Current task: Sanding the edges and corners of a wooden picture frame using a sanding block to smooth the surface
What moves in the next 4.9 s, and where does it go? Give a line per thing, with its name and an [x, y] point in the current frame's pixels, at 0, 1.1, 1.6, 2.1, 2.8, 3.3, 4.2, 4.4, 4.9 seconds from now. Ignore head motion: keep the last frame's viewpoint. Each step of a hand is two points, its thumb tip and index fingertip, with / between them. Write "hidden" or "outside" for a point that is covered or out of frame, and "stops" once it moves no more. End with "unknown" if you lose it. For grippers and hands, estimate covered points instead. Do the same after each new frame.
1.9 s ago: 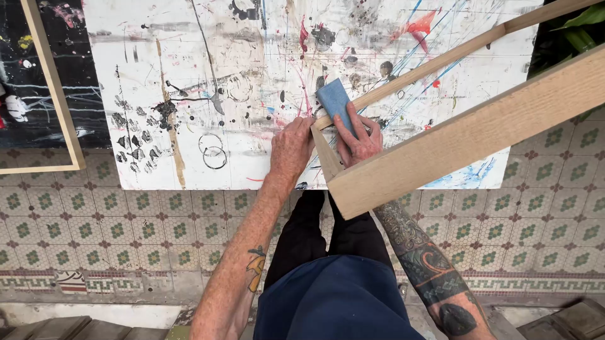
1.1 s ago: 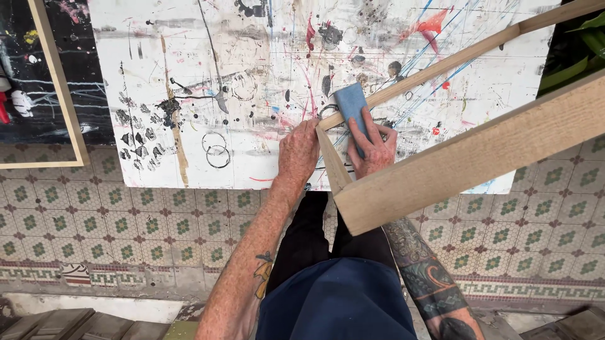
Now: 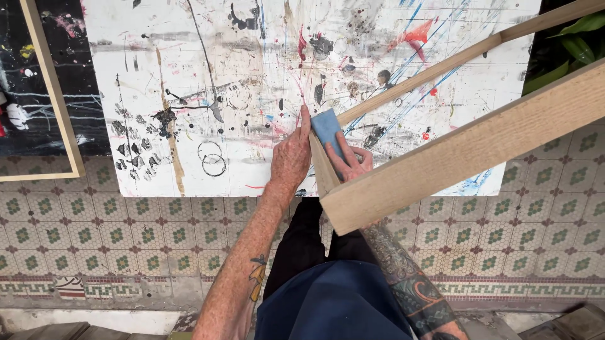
wooden picture frame: [412, 82] [410, 82] [412, 84] [414, 83] [425, 80] [415, 84] [413, 85] [401, 92] [415, 82]
blue sanding block: [333, 140] [372, 108] [340, 122] [387, 93] [402, 84] [386, 92] [386, 94] [428, 74] [396, 90]
left hand: [307, 144]/[305, 106] [305, 139]/[312, 130] [319, 142]/[313, 132] [316, 143]/[313, 134] [315, 147]/[314, 136] [365, 128]/[363, 112] [367, 116]/[362, 109] stops
right hand: [321, 182]/[325, 147] [368, 132]/[368, 111] [343, 149]/[337, 129] [385, 117]/[384, 96] [398, 109]/[397, 89] [386, 119]/[382, 99] [386, 124]/[383, 102] [422, 100]/[424, 76] [396, 120]/[394, 97]

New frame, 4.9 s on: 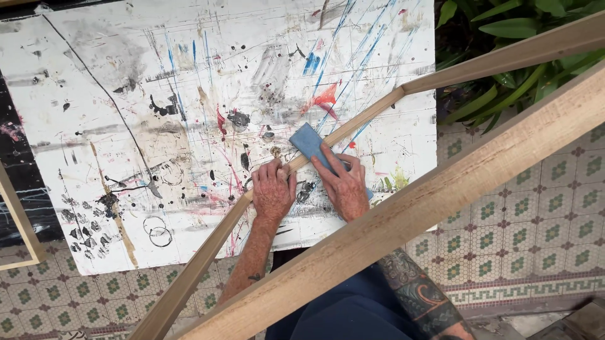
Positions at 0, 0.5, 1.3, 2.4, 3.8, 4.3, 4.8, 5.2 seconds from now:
blue sanding block: [315, 150] [363, 125] [350, 115] [360, 126] [394, 108] [394, 119] [381, 125] [400, 114]
right hand: [321, 176]/[311, 159] [366, 149]/[360, 131] [352, 140]/[346, 120] [361, 149]/[352, 131] [395, 130]/[388, 112] [396, 141]/[386, 122] [381, 146]/[371, 128] [401, 135]/[393, 118]

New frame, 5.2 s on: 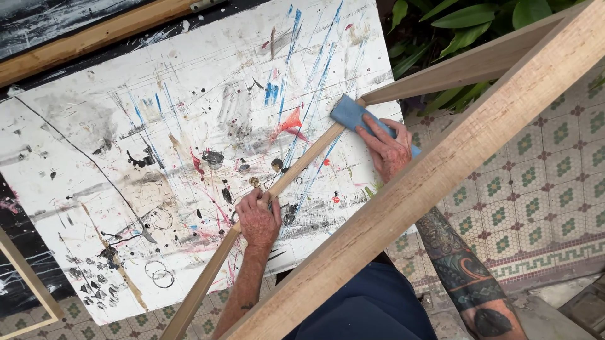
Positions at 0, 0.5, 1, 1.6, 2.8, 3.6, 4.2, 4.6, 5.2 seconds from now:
blue sanding block: [365, 123] [344, 136] [350, 115] [359, 115] [352, 127] [352, 127] [366, 119] [350, 135] [350, 128]
right hand: [370, 143]/[357, 129] [348, 156]/[333, 145] [356, 138]/[343, 123] [353, 147]/[343, 132] [340, 151]/[337, 127] [352, 144]/[341, 128] [361, 144]/[354, 124] [358, 150]/[346, 134] [351, 148]/[342, 131]

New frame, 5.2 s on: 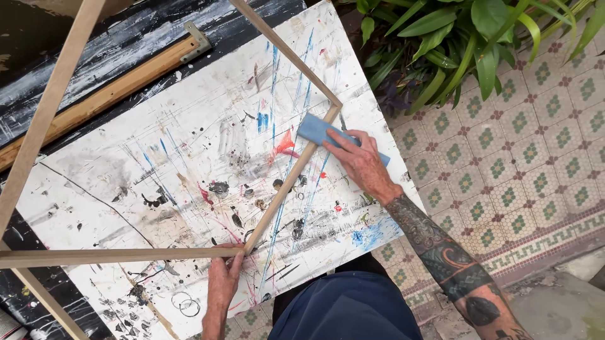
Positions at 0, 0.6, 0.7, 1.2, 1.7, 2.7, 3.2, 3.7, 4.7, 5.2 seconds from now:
wooden picture frame: [292, 178] [294, 177] [292, 176] [289, 180] [284, 181] [283, 178] [276, 183] stops
blue sanding block: [334, 138] [333, 122] [319, 142] [326, 136] [293, 159] [268, 195] [276, 212] [258, 198] [257, 211] [252, 242]
left hand: [242, 253]/[239, 250] [243, 251]/[244, 247] [243, 252]/[243, 247] [241, 249]/[238, 250] [240, 251]/[237, 246] [240, 250]/[234, 244] [240, 248]/[226, 238] [234, 253]/[221, 243] [238, 250]/[229, 243] [237, 251]/[227, 245]
right hand: [338, 156]/[326, 142] [336, 144]/[323, 129] [329, 159]/[313, 146] [336, 159]/[320, 148] [312, 184]/[296, 175] [289, 215]/[270, 208] [292, 226]/[275, 219] [273, 220]/[258, 211] [270, 234]/[255, 225] [266, 256]/[251, 247]

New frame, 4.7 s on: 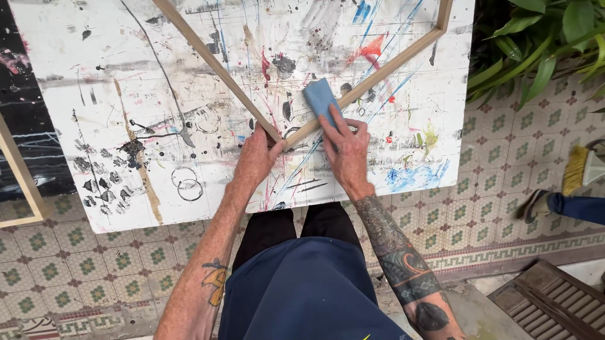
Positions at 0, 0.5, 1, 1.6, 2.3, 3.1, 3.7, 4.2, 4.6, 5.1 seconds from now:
wooden picture frame: [364, 88] [362, 85] [367, 85] [366, 85] [362, 87] [404, 111] [469, 104] [469, 94] [454, 83] [444, 97]
blue sanding block: [325, 108] [308, 138] [300, 136] [299, 145] [336, 135] [472, 167] [496, 210] [502, 236] [503, 218] [508, 194]
left hand: [287, 142]/[276, 134] [287, 143]/[275, 134] [288, 143]/[274, 127] [285, 142]/[274, 119] [285, 143]/[276, 132] [364, 195]/[356, 194] [450, 201]/[437, 193] [413, 193]/[418, 176] [421, 180]/[422, 167] [429, 188]/[427, 179]
right hand: [326, 139]/[318, 121] [316, 158]/[307, 142] [301, 160]/[296, 143] [299, 168]/[296, 151] [340, 158]/[338, 143] [483, 169]/[478, 151] [508, 207]/[501, 191] [517, 233]/[500, 221] [512, 208]/[496, 199] [520, 188]/[502, 180]

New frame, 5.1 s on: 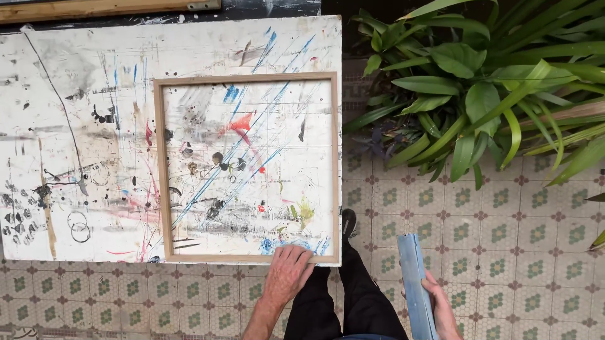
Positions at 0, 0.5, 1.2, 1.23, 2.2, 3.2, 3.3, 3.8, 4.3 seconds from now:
wooden picture frame: [337, 170] [338, 169] [341, 184] [341, 184] [343, 184] [341, 194] [339, 195] [337, 197] [336, 192]
blue sanding block: [417, 287] [400, 300] [379, 305] [380, 305] [350, 257] [349, 228] [346, 203] stops
left hand: [313, 264]/[309, 255] [323, 269]/[320, 262] [326, 272]/[319, 271] [326, 272]/[317, 271] [329, 269]/[345, 228] [336, 272]/[341, 224] stops
right hand: [425, 281]/[418, 268] [407, 296]/[402, 276] [384, 304]/[383, 280] [385, 305]/[383, 281] [351, 255]/[356, 234] [350, 229]/[357, 209] [348, 198]/[355, 179] [345, 200]/[352, 181] [343, 210]/[353, 192]

